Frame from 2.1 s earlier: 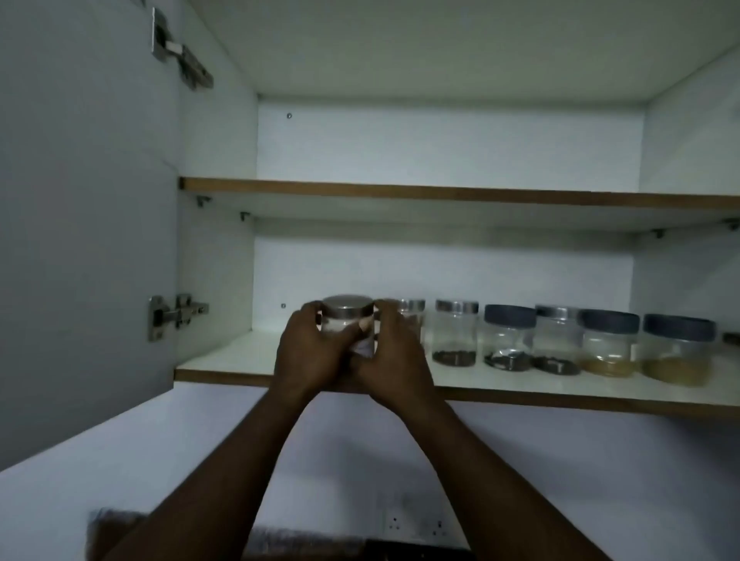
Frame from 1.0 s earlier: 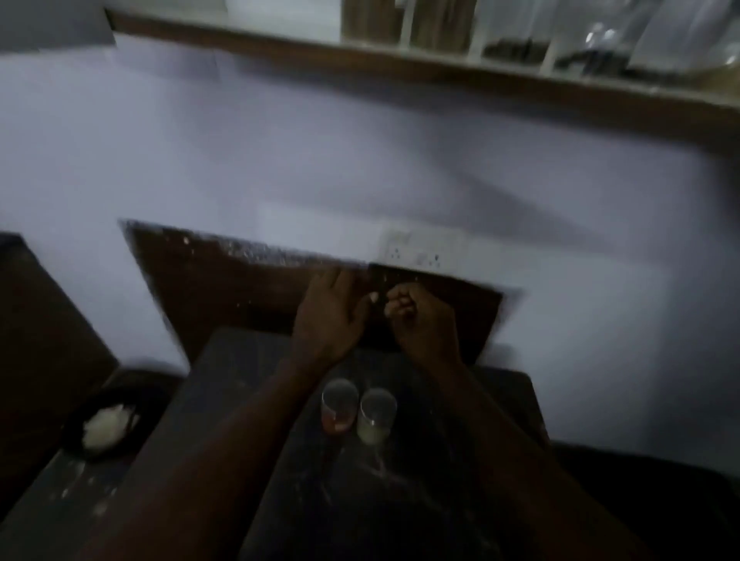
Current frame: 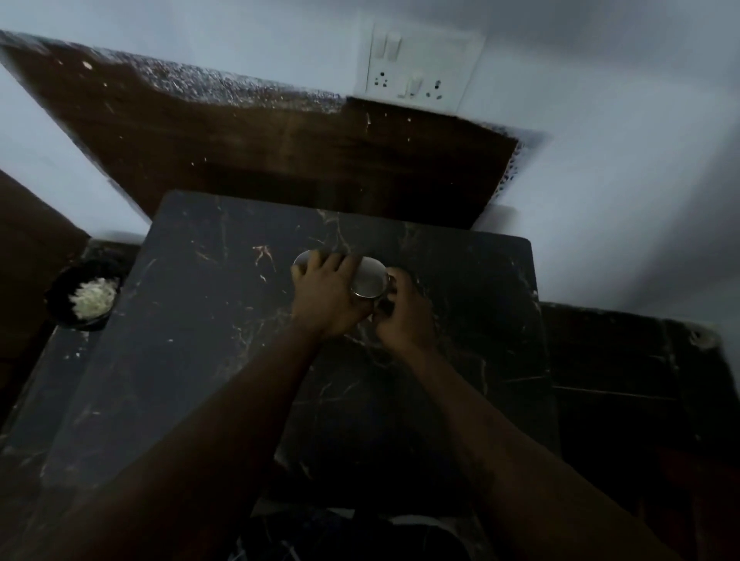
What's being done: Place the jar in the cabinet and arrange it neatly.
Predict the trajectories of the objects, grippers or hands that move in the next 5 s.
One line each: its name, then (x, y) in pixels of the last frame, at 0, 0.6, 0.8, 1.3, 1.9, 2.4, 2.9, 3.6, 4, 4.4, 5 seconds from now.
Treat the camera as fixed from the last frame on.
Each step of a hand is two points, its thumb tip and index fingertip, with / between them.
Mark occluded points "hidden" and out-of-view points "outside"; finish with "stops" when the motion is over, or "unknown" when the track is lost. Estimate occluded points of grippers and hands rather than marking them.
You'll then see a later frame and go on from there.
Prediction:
steel-lid jar of red chilli powder: (308, 266) (308, 266) (308, 266) (308, 266) (308, 266) (308, 266) (305, 263) (106, 11) hidden hidden hidden
left hand: (376, 300)/(357, 255) outside unknown
right hand: (374, 306)/(387, 270) (205, 18)/outside unknown

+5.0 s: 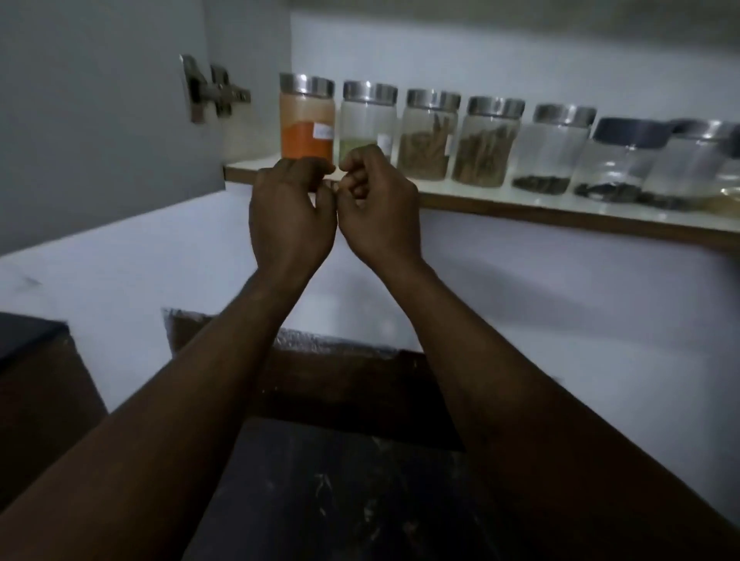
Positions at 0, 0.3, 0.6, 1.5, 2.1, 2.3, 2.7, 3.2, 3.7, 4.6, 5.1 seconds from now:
blue-lid jar of coriander powder: (728, 179) (728, 179) (728, 179) (728, 179) outside outside outside outside outside stops
left hand: (323, 187)/(331, 169) (423, 236)/(427, 220) (590, 219)/(589, 206) outside outside outside outside outside outside outside outside
right hand: (348, 193)/(348, 177) (431, 239)/(437, 233) (589, 241)/(590, 227) outside outside outside outside outside outside outside outside

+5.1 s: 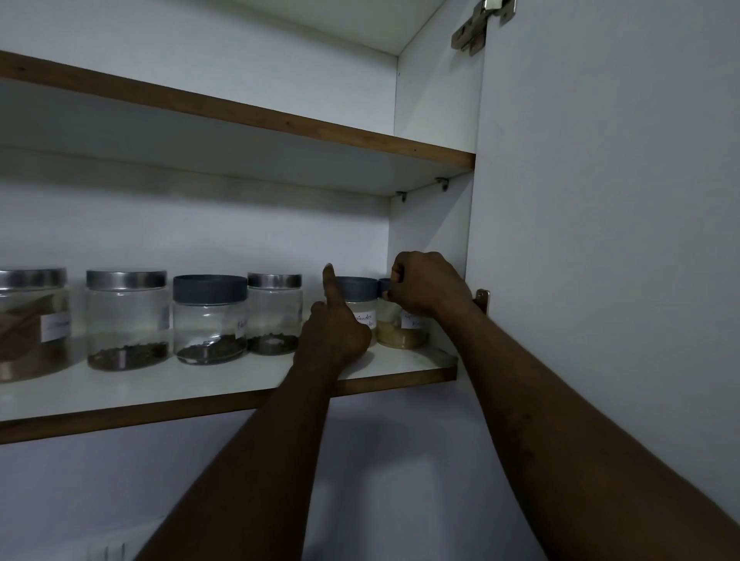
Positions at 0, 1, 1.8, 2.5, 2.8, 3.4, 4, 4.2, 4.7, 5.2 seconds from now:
steel-lid jar of black pepper: (274, 313) (274, 313) (274, 313) (275, 306) (286, 309) (280, 306) (293, 316) (290, 316) (289, 312) (295, 304)
left hand: (372, 326)/(324, 264) (371, 331)/(311, 273) (369, 336)/(312, 287) (285, 336)/(259, 333) (309, 343)/(269, 329) (306, 338)/(257, 311) (259, 338)/(240, 345) (191, 345)/(166, 356) (233, 345)/(177, 345) (232, 340)/(173, 315)
right hand: (391, 290)/(396, 280) (393, 291)/(401, 279) (385, 282)/(405, 270) (292, 290)/(290, 270) (286, 281)/(284, 274) (288, 280)/(280, 264) (325, 265)/(323, 252) (282, 299)/(301, 268) (282, 302)/(301, 270) (210, 297)/(217, 253)

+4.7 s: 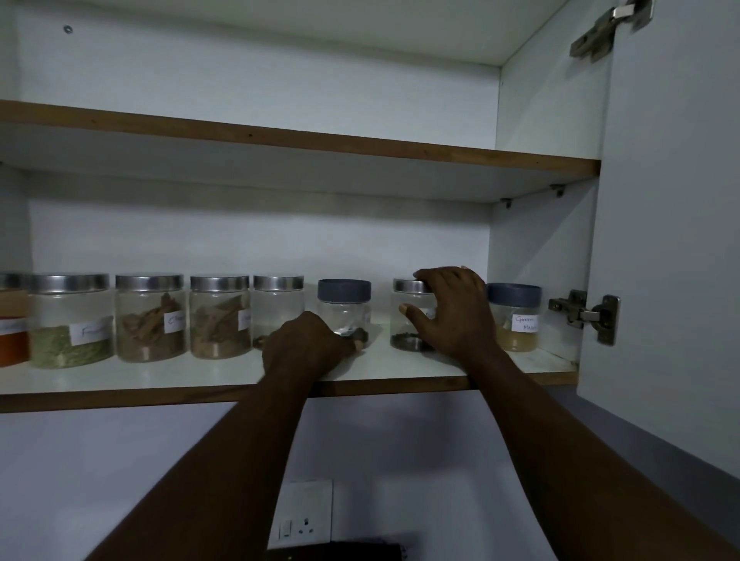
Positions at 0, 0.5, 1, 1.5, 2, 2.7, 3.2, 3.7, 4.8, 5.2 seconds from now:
steel-lid jar of cloves: (277, 305) (277, 305) (277, 305) (277, 305) (277, 305) (277, 305) (272, 302) (296, 313) (309, 313) (307, 316)
left hand: (368, 340)/(321, 338) (365, 336)/(315, 314) (363, 340)/(325, 318) (365, 337)/(333, 319) (367, 335)/(342, 323) (295, 341)/(284, 343) (274, 323)/(259, 320) (307, 337)/(285, 321) (321, 338)/(291, 312) (300, 334)/(274, 330)
right hand: (406, 305)/(419, 276) (352, 299)/(356, 262) (371, 301)/(360, 283) (369, 302)/(359, 277) (366, 298)/(364, 271) (354, 300)/(348, 281) (277, 294)/(275, 270) (293, 266)/(292, 275) (306, 265)/(313, 276) (308, 261)/(315, 269)

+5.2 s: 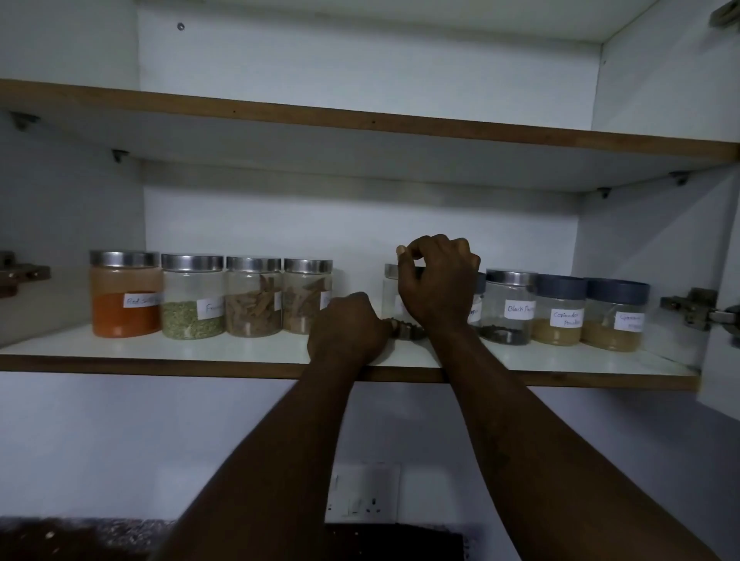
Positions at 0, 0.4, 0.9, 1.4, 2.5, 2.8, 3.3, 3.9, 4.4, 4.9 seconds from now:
steel-lid jar of cinnamon: (253, 296) (253, 296) (253, 296) (253, 296) (253, 296) (253, 296) (253, 296) (250, 282) (284, 299) (280, 295)
steel-lid jar of cinnamon: (306, 296) (303, 288) (319, 296) (333, 296) (342, 298) (344, 297) stops
left hand: (393, 320)/(365, 316) (308, 308)/(299, 323) (321, 315)/(296, 304) (348, 317)/(310, 306) (351, 320)/(321, 307) (356, 323)/(329, 306) (269, 322)/(261, 323) (255, 320)/(233, 313) (292, 326)/(271, 300) (288, 316)/(261, 307)
right hand: (407, 248)/(411, 257) (323, 285)/(322, 249) (325, 274)/(321, 260) (340, 269)/(333, 259) (351, 271)/(344, 260) (352, 269)/(346, 258) (376, 254)/(367, 244) (237, 283)/(247, 246) (282, 253)/(287, 258) (280, 244)/(279, 252)

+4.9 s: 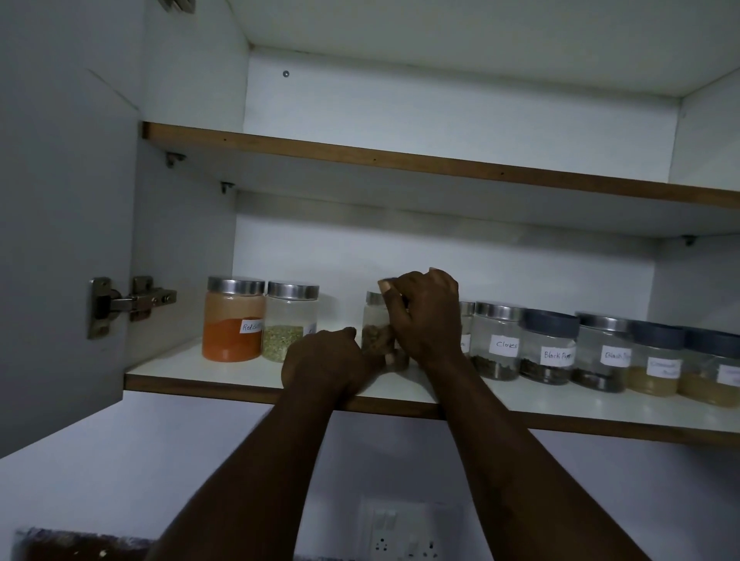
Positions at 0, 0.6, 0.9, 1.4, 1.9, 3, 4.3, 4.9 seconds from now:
steel-lid jar of red chilli powder: (234, 319) (234, 319) (234, 319) (234, 319) (234, 319) (234, 319) (240, 309) (298, 320)
steel-lid jar of green fennel: (290, 320) (290, 320) (290, 320) (290, 320) (293, 320) (339, 328) (342, 338) (342, 338)
steel-lid jar of cinnamon: (385, 330) (376, 331) (380, 330) (390, 334) (344, 339) stops
left hand: (393, 351)/(354, 339) (396, 359)/(358, 340) (395, 354)/(371, 339) (396, 355)/(366, 348) (313, 336)/(268, 324) (354, 359)/(322, 326) (272, 335)/(212, 294) (313, 348)/(269, 300)
right hand: (392, 281)/(385, 288) (408, 276)/(402, 299) (405, 275)/(402, 297) (407, 276)/(402, 292) (359, 293)/(361, 282) (328, 291)/(336, 284) (290, 292)/(266, 260) (304, 292)/(285, 281)

